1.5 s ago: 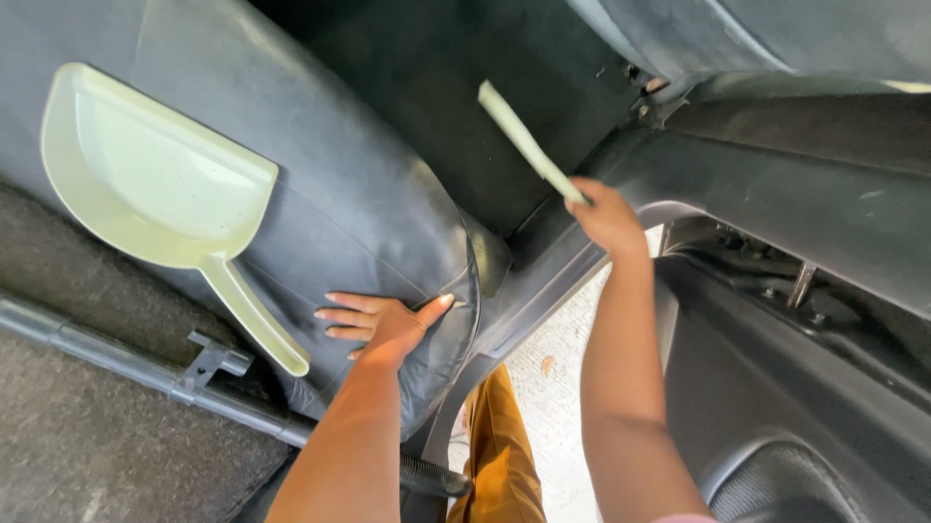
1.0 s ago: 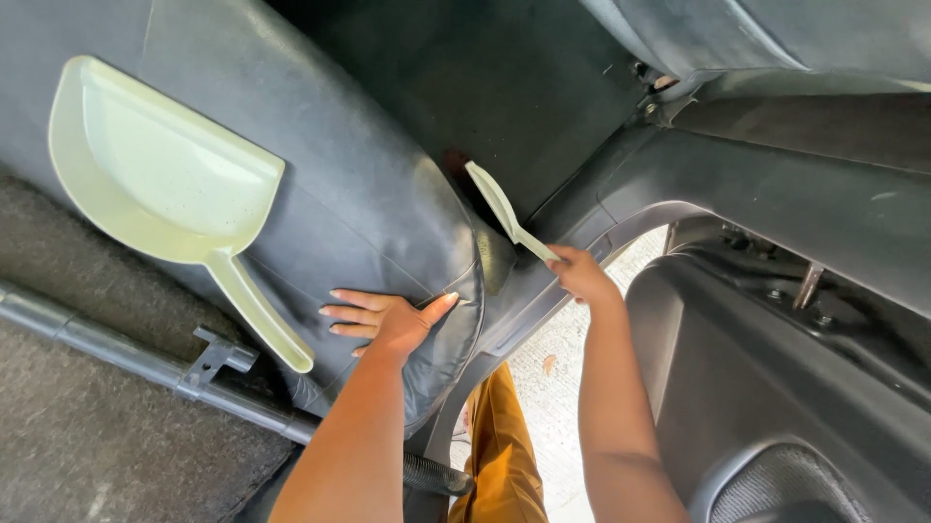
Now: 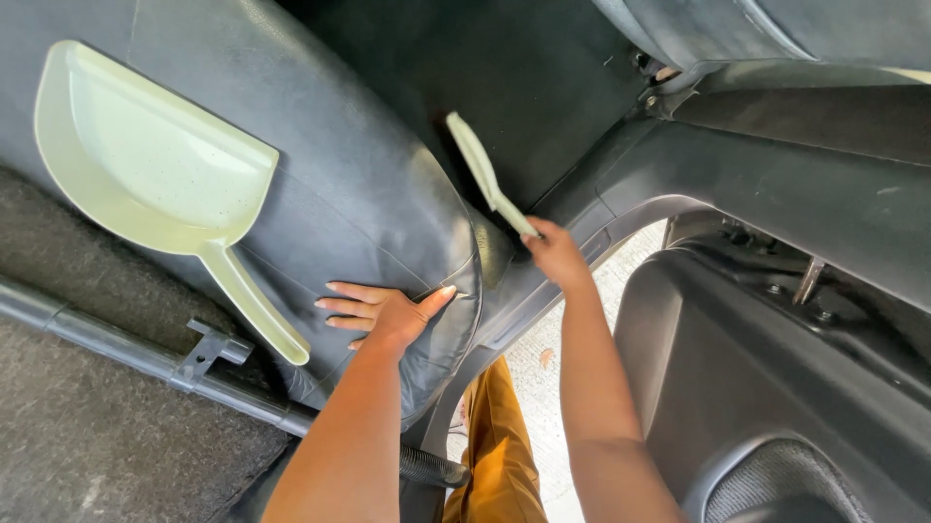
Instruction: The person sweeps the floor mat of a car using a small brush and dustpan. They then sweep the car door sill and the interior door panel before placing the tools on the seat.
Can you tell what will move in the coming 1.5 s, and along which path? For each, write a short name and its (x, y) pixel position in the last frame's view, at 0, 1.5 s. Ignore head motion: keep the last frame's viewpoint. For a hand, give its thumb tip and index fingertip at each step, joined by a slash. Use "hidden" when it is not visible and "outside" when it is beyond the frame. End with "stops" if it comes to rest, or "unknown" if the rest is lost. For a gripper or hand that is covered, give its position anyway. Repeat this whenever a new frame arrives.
pale green hand brush with dark red bristles: (486, 179) (519, 309)
left hand: (460, 282)/(334, 284) outside
right hand: (525, 237)/(523, 222) (517, 392)/(510, 386)

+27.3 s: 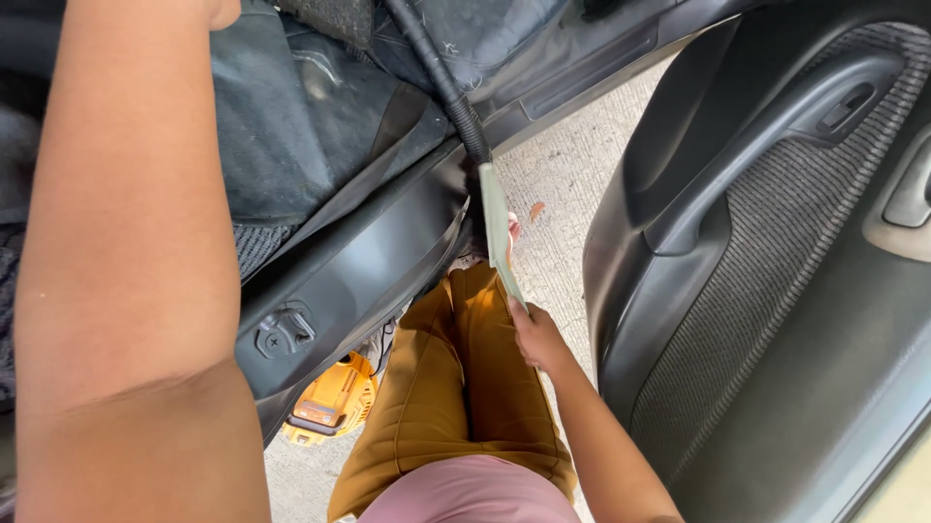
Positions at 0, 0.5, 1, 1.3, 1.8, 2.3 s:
pale green hand brush with dark red bristles: (498, 237) (382, 360) (480, 242) (504, 187) outside outside
right hand: (506, 301)/(506, 329) (443, 408)/(472, 424) (498, 307)/(494, 316) (498, 270)/(496, 274) (568, 83)/(578, 53) (505, 25)/outside

